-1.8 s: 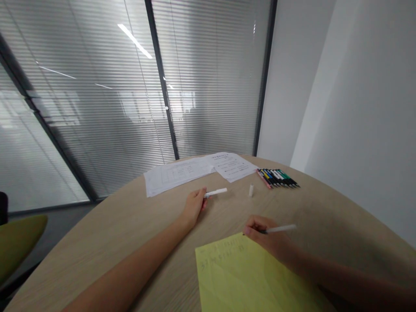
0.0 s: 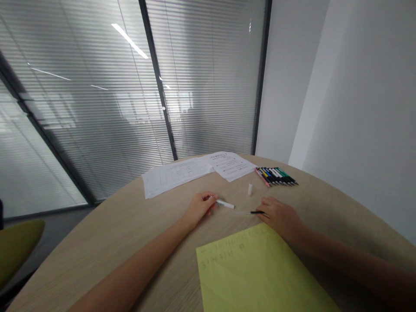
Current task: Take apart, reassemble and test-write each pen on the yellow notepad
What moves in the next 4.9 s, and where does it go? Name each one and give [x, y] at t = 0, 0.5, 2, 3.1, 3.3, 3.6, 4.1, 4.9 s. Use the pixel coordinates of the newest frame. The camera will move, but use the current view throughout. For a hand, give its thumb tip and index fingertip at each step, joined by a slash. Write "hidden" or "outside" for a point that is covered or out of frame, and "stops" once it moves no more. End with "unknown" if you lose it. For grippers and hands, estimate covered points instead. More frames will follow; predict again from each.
white pen barrel (tip half): [224, 204] [225, 202] [235, 208] [222, 193] [227, 197] [231, 201] stops
white pen top with clicker: [250, 189] [250, 189] [250, 189] [250, 189] [250, 188] [260, 170] [254, 176] [247, 187]
black ink pen refill: [250, 212] [252, 208] [254, 210] [227, 175] [237, 183] [244, 187] [244, 188] hidden
left hand: [218, 196]/[218, 201] [218, 196]/[218, 201] [228, 209]/[229, 207] [224, 200]/[223, 204] [225, 207]/[225, 209] [228, 210]/[228, 212] [228, 211]/[229, 212] [227, 209]/[227, 208]
right hand: [259, 214]/[258, 217] [262, 209]/[260, 212] [257, 211]/[257, 213] [252, 195]/[252, 180] [248, 190]/[247, 183] [258, 171]/[262, 162] [253, 178]/[257, 170] [245, 190]/[247, 187]

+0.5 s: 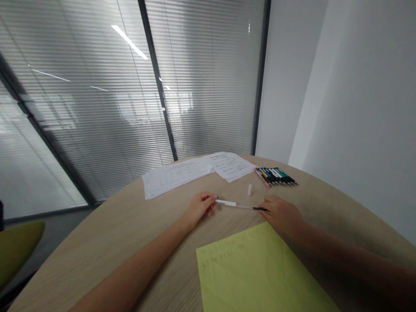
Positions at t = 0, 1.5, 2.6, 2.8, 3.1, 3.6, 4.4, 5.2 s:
white pen barrel (tip half): [225, 203] [235, 209] [222, 193] [227, 197] [230, 202] stops
white pen top with clicker: [250, 190] [250, 190] [250, 190] [250, 188] [259, 171] [253, 176] [246, 187] [249, 193]
black ink pen refill: [252, 208] [254, 210] [227, 175] [237, 183] [243, 187] [244, 188] hidden hidden
left hand: [218, 197]/[218, 202] [228, 210]/[229, 208] [224, 201]/[223, 205] [225, 207]/[225, 209] [228, 211]/[228, 213] [228, 211]/[229, 212] [226, 209]/[227, 209] [223, 207]/[224, 206]
right hand: [261, 210]/[260, 213] [257, 211]/[257, 213] [251, 196]/[252, 180] [248, 190]/[246, 184] [258, 172]/[261, 163] [253, 178]/[256, 170] [244, 191]/[246, 187] [252, 197]/[252, 195]

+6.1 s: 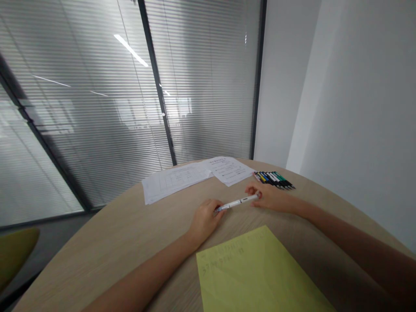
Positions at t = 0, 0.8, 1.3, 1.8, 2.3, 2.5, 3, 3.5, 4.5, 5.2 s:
white pen barrel (tip half): [229, 205] [229, 206] [229, 206] [229, 207] [229, 208] [228, 209] [229, 208] [249, 191] [250, 256] [249, 259]
white pen top with clicker: [250, 198] [250, 199] [250, 199] [249, 200] [248, 203] [244, 203] [249, 202] [229, 187] [243, 208] [241, 211]
left hand: [222, 210]/[223, 209] [223, 211]/[223, 210] [223, 211]/[223, 211] [223, 211]/[224, 211] [222, 212]/[222, 213] [222, 212]/[222, 213] [225, 212]/[224, 213] [220, 208]/[219, 190] [245, 207]/[242, 184] [244, 210]/[243, 198]
right hand: [252, 205]/[244, 195] [251, 203]/[243, 194] [253, 204]/[246, 196] [253, 204]/[249, 200] [250, 199]/[258, 211] [249, 201]/[249, 204] [252, 204]/[250, 203] [249, 193]/[251, 195] [233, 251]/[246, 253] [232, 249]/[248, 253]

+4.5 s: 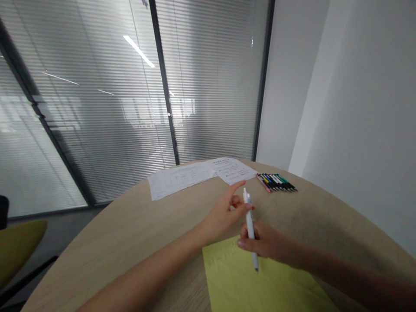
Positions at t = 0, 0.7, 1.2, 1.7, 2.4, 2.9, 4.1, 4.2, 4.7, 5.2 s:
white pen barrel (tip half): [254, 251] [253, 254] [250, 232] [265, 225] [263, 232] [263, 233] [265, 231] [265, 232] [265, 233] [262, 225]
white pen top with clicker: [248, 206] [246, 209] [264, 202] [289, 210] [284, 217] [284, 217] [284, 215] [284, 216] [281, 212] [279, 201]
left hand: [250, 205]/[247, 184] [249, 207]/[248, 197] [242, 193]/[236, 173] [241, 230]/[238, 207] [243, 242]/[239, 213] unknown
right hand: [238, 246]/[250, 248] [237, 244]/[252, 248] [238, 233]/[242, 238] [249, 221]/[255, 228] [252, 232]/[259, 235] [253, 233]/[261, 235] [255, 232]/[263, 234] [256, 231]/[263, 234] [257, 235]/[263, 236] [253, 223]/[260, 226]

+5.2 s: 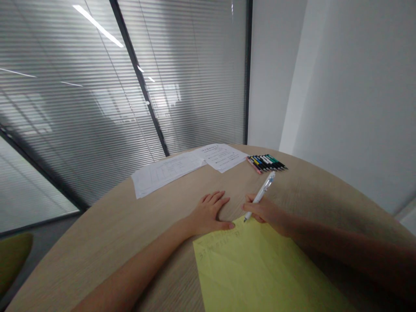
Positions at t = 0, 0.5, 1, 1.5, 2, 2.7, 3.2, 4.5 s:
white pen barrel (tip half): [252, 209] [251, 200] [245, 199] [272, 193] [274, 191] [276, 193] [278, 192] [253, 175]
white pen top with clicker: [267, 183] [276, 188] [263, 178] [285, 162] [284, 157] [283, 158] [278, 158] [246, 163]
left hand: [234, 230]/[228, 199] [236, 221]/[231, 201] [241, 207]/[236, 219] [221, 198]/[221, 199] [220, 207]/[215, 192] [219, 206]/[214, 191] [219, 207]/[214, 191] [221, 211]/[216, 194]
right hand: [242, 208]/[250, 210] [237, 205]/[242, 204] [261, 169]/[253, 181] [281, 150]/[290, 167] [283, 144]/[290, 163] [280, 146]/[289, 164] [280, 142]/[279, 161] [244, 162]/[245, 164]

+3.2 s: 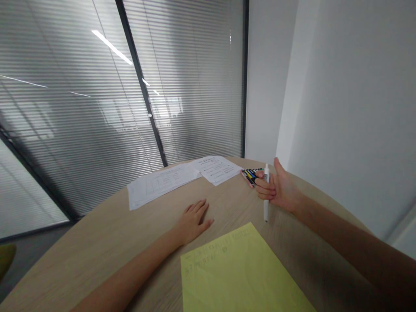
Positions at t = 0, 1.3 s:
white pen barrel (tip half): [266, 208] [247, 188]
white pen top with clicker: [266, 175] [241, 176]
right hand: [268, 160]/[266, 178] [239, 176]/[240, 177]

